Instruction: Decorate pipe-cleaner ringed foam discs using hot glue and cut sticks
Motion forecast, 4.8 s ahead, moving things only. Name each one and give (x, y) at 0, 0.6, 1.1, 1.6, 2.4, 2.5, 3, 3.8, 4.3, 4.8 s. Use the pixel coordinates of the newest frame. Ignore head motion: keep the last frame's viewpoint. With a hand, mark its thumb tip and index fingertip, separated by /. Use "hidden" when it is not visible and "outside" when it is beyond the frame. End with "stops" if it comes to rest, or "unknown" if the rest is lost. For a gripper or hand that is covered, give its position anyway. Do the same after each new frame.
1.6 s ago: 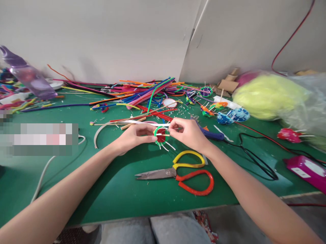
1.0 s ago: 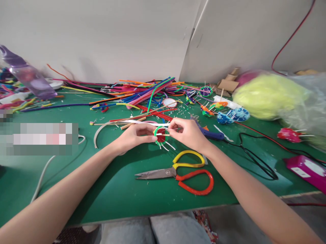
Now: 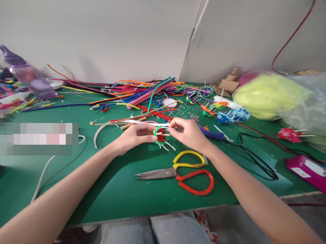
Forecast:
red foam disc ornament with green pipe-cleaner ring and white sticks: (161, 136) (161, 136) (161, 135) (160, 133) (159, 131) (159, 132) (158, 130) stops
blue hot glue gun: (210, 134) (210, 134) (210, 134) (210, 134) (210, 134) (210, 134) (199, 123) (203, 132) stops
left hand: (158, 139)/(160, 132) (158, 139)/(160, 132) (158, 139)/(159, 133) (158, 136)/(160, 130) (155, 133)/(158, 127) (155, 133)/(158, 127) (154, 132)/(156, 125) (158, 136)/(159, 126) stops
right hand: (170, 130)/(171, 133) (170, 129)/(171, 132) (170, 128)/(171, 132) (172, 120)/(174, 128) (196, 116)/(195, 118) (204, 125)/(203, 123) (201, 132)/(197, 126) (212, 141)/(194, 139) stops

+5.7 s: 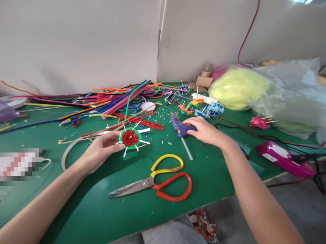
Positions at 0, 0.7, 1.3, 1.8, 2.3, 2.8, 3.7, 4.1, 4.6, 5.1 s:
red foam disc ornament with green pipe-cleaner ring and white sticks: (130, 138) (126, 131) (133, 140) (135, 143) (137, 144) (136, 144) (136, 144) (136, 145) (133, 142) (136, 147)
left hand: (127, 145)/(126, 137) (123, 139)/(123, 130) (130, 147)/(132, 137) (131, 150)/(133, 141) (133, 151)/(133, 142) (133, 151)/(133, 143) (133, 150)/(134, 142) (132, 150)/(134, 143) (130, 150)/(131, 135) (130, 152)/(136, 139)
right hand: (186, 131)/(181, 126) (142, 144)/(143, 149) (150, 132)/(154, 137) (148, 140)/(150, 142) (148, 142)/(150, 143) (146, 142)/(149, 144) (144, 141)/(150, 144) (145, 141)/(149, 144) (147, 130)/(147, 137) (142, 145)/(146, 143)

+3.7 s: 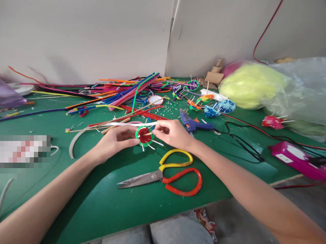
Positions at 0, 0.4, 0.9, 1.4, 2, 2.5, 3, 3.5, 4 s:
red foam disc ornament with green pipe-cleaner ring and white sticks: (145, 136) (145, 136) (142, 133) (145, 138) (150, 121) (144, 119) (144, 119) (139, 121) (136, 121)
left hand: (142, 141)/(142, 134) (141, 141)/(142, 134) (139, 141)/(140, 126) (139, 143)/(145, 130) (144, 138)/(146, 144) (145, 137)/(148, 137) (141, 133)/(144, 136) (139, 132)/(137, 140) (134, 130)/(131, 134)
right hand: (153, 132)/(159, 136) (154, 133)/(158, 136) (157, 121)/(157, 128) (151, 136)/(155, 134) (160, 121)/(162, 123) (157, 125)/(156, 127) (158, 129)/(154, 131) (168, 117)/(159, 115) (167, 118)/(158, 115)

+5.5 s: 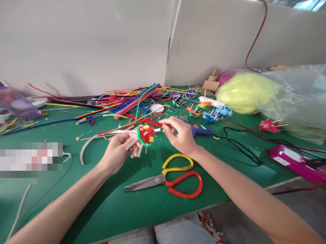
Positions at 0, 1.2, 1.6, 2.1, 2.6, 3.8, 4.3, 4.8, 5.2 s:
red foam disc ornament with green pipe-cleaner ring and white sticks: (146, 135) (147, 140) (150, 146) (153, 150) (143, 134) (138, 127) stops
left hand: (141, 136)/(139, 146) (140, 146)/(139, 142) (149, 147)/(144, 147) (151, 156)/(147, 161) (143, 141)/(139, 150) (138, 135)/(138, 143) stops
right hand: (165, 126)/(159, 125) (155, 137)/(149, 132) (154, 138)/(154, 138) (154, 140)/(153, 141) (175, 113)/(174, 112) (162, 131)/(164, 128) (164, 133)/(164, 127) (163, 135)/(162, 130) (163, 136)/(162, 131)

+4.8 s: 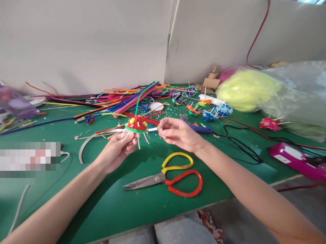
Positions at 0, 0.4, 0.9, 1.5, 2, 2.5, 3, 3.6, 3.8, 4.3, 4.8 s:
red foam disc ornament with green pipe-cleaner ring and white sticks: (137, 125) (136, 124) (127, 118) (129, 120) (105, 110) (95, 109) (99, 110) (116, 115) stops
left hand: (137, 134)/(138, 140) (136, 133)/(136, 140) (128, 128)/(130, 131) (130, 127)/(131, 134) (111, 118)/(113, 123) (101, 118)/(104, 119) (104, 118)/(107, 119) (119, 123)/(124, 127) (119, 123)/(124, 126) (121, 125)/(123, 127) (122, 125)/(125, 127)
right hand: (162, 134)/(161, 128) (162, 135)/(161, 129) (164, 123)/(160, 120) (159, 139)/(158, 143) (164, 127)/(164, 130) (142, 122)/(142, 127) (146, 123)/(150, 127) (140, 144)/(137, 141) (136, 149)/(132, 147) (136, 148)/(141, 149) (140, 151)/(143, 150)

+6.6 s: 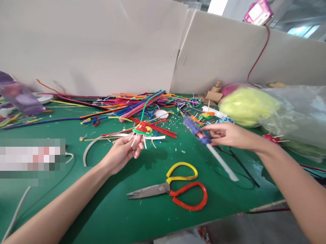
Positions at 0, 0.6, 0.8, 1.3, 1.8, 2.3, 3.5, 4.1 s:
red foam disc ornament with green pipe-cleaner ring and white sticks: (144, 129) (144, 129) (144, 129) (143, 129) (143, 128) (149, 131) (159, 127) (160, 128)
blue hot glue gun: (198, 131) (201, 146) (190, 146) (193, 141) (194, 140) (192, 133) (201, 139) (198, 140)
left hand: (143, 136)/(144, 145) (143, 136)/(143, 145) (142, 136)/(143, 145) (141, 135)/(143, 143) (142, 135)/(143, 143) (147, 139)/(147, 146) (160, 134)/(162, 141) (159, 135)/(163, 142)
right hand: (207, 145)/(199, 133) (207, 160)/(194, 148) (196, 164)/(185, 154) (202, 146)/(199, 135) (202, 144)/(195, 132) (197, 140)/(189, 135) (212, 153)/(193, 153) (208, 153)/(193, 154)

